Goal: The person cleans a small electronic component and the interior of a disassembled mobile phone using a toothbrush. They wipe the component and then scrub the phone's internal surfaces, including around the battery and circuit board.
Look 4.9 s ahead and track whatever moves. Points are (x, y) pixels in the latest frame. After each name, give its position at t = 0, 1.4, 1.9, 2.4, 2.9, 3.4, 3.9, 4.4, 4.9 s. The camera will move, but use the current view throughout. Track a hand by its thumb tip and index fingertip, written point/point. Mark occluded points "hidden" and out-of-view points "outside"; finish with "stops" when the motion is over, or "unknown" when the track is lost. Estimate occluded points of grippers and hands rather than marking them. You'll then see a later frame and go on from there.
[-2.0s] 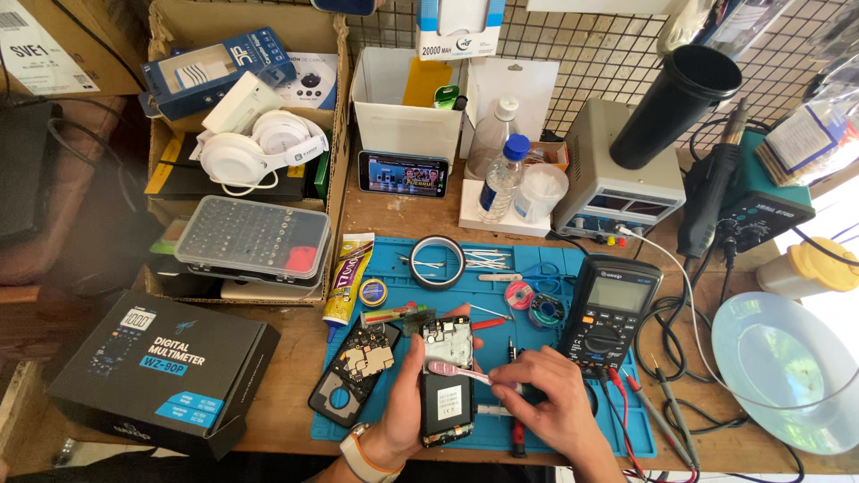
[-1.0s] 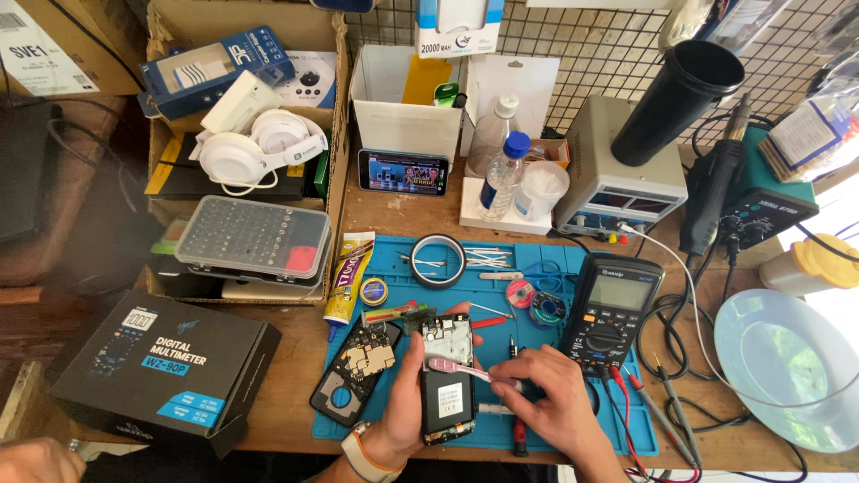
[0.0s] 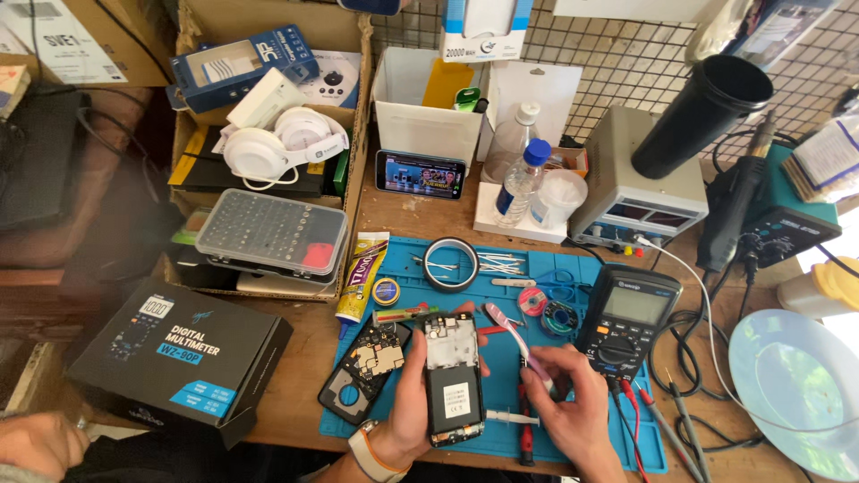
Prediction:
pink and white toothbrush: (530, 357) (522, 360) (520, 360) (523, 356) (495, 373) (515, 349) (505, 357) (497, 368) (493, 375)
left hand: (416, 329)/(469, 308) (398, 329)/(417, 284) (401, 328)/(433, 290) (403, 326)/(454, 300) (406, 326)/(458, 304) (417, 329)/(474, 312) (417, 327)/(472, 308) (412, 325)/(462, 306) (412, 327)/(463, 305)
right hand: (526, 372)/(536, 355) (524, 371)/(524, 353) (523, 372)/(522, 353) (531, 367)/(528, 353) (509, 385)/(507, 379) (524, 362)/(526, 355) (513, 371)/(515, 367) (507, 381)/(510, 379) (505, 388)/(507, 383)

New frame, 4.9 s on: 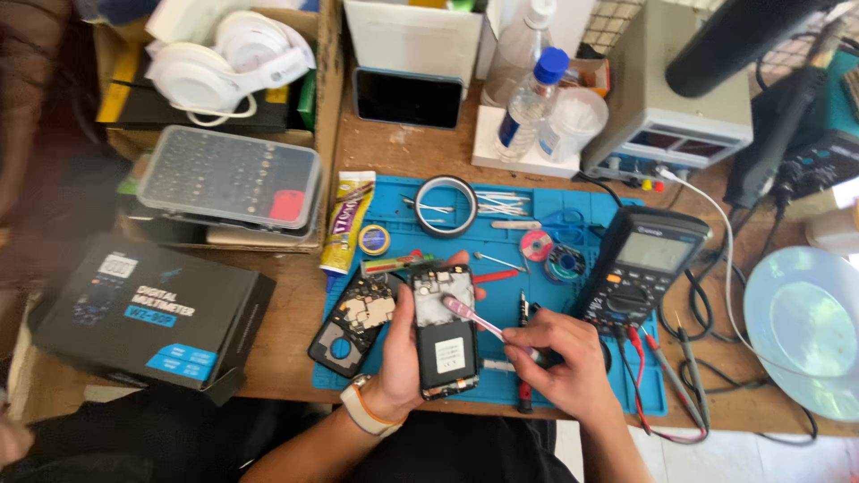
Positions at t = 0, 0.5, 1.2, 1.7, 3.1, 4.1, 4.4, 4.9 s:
pink and white toothbrush: (494, 331) (491, 333) (493, 330) (490, 333) (486, 319) (500, 252) (493, 238) (443, 181)
left hand: (402, 284)/(461, 256) (409, 283)/(468, 259) (414, 283)/(471, 261) (414, 284)/(470, 259) (420, 276)/(491, 284) (398, 285)/(461, 260) (398, 288)/(463, 263) (403, 290)/(469, 294)
right hand: (507, 345)/(509, 340) (502, 348)/(502, 338) (504, 349)/(503, 335) (502, 351)/(501, 341) (496, 331)/(493, 323) (510, 295)/(497, 235) (501, 316)/(493, 208) (456, 253)/(445, 199)

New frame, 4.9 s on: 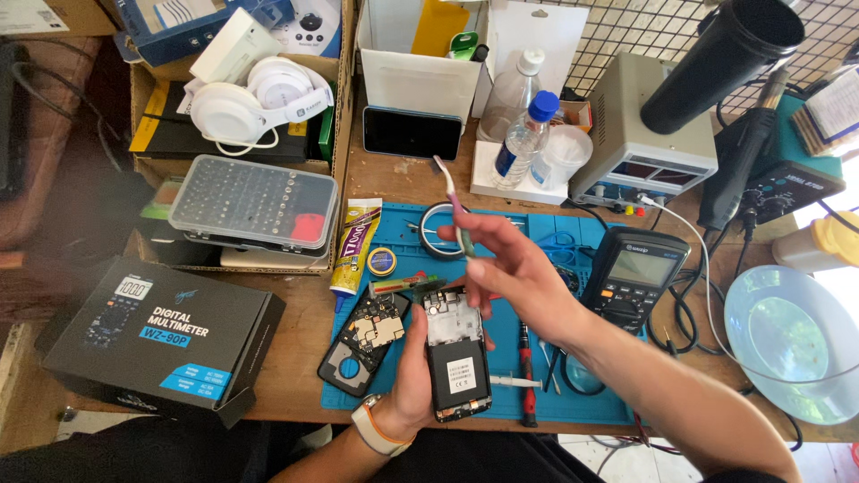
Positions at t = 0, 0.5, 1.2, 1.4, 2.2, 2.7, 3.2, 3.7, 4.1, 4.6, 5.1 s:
pink and white toothbrush: (455, 204) (425, 182) (503, 216) (499, 221) (499, 226) (506, 233) (521, 232) (527, 239) (518, 243) (518, 249) (513, 297)
left hand: (413, 307)/(474, 311) (403, 305)/(463, 284) (400, 301)/(462, 274) (406, 301)/(464, 272) (410, 304)/(469, 277) (414, 308)/(471, 277) (426, 311)/(484, 284) (403, 311)/(477, 283) stops
right hand: (469, 268)/(455, 220) (450, 227)/(433, 199) (537, 276)/(519, 239) (538, 279)/(517, 245) (546, 277)/(526, 259) (553, 278)/(539, 270) (562, 275)/(548, 267) (564, 311)/(557, 292) (582, 300)/(558, 300) (592, 295)/(564, 308) (601, 306)/(590, 309)

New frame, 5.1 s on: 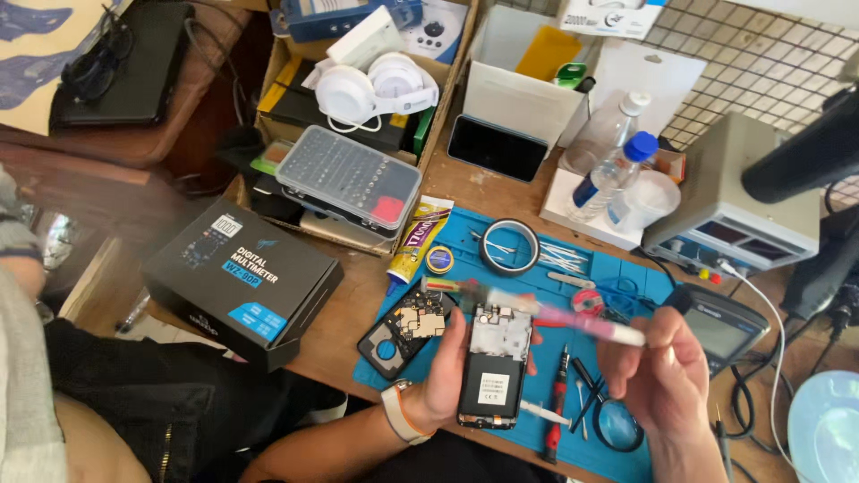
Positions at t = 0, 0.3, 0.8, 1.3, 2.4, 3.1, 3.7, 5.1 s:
disassembled phone body with battery: (495, 366) (495, 364) (499, 362) (497, 356) (486, 351) (485, 349) (485, 352) (494, 356)
pink and white toothbrush: (570, 319) (643, 257) (694, 255) (679, 287) (561, 318) (559, 318) (562, 319) (554, 326)
left hand: (455, 308)/(531, 302) (456, 309)/(530, 300) (444, 308)/(532, 299) (447, 302)/(528, 295) (451, 302)/(507, 284) (448, 300)/(505, 282) (450, 302)/(506, 286) (469, 308)/(520, 297)
right hand: (663, 350)/(649, 351) (687, 344)/(692, 347) (660, 340)/(637, 291) (623, 332)/(604, 342) (571, 329)/(586, 331) (571, 332)/(592, 338) (573, 334)/(595, 337) (567, 338)/(572, 329)

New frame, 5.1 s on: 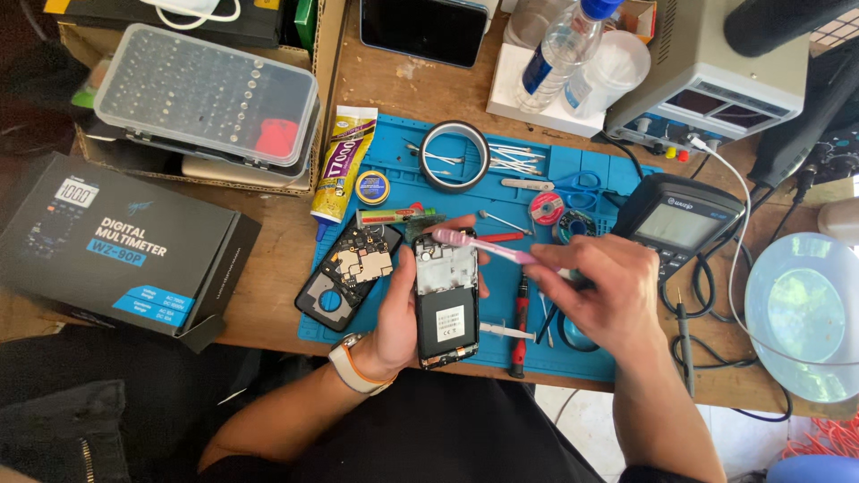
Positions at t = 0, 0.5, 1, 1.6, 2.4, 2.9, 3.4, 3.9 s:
pink and white toothbrush: (510, 255) (493, 281) (506, 281) (494, 298) (507, 283) (500, 280) (483, 300) (521, 275)
left hand: (408, 249)/(470, 221) (402, 246)/(469, 225) (396, 243)/(467, 222) (391, 244)/(463, 218) (380, 248)/(453, 214) (383, 244)/(455, 212) (393, 246)/(460, 218) (397, 240)/(463, 214)
right hand: (526, 266)/(531, 256) (509, 287)/(507, 277) (521, 291)/(522, 280) (508, 305)/(509, 296) (524, 293)/(528, 283) (514, 292)/(519, 282) (496, 313)/(497, 300) (518, 285)/(526, 269)

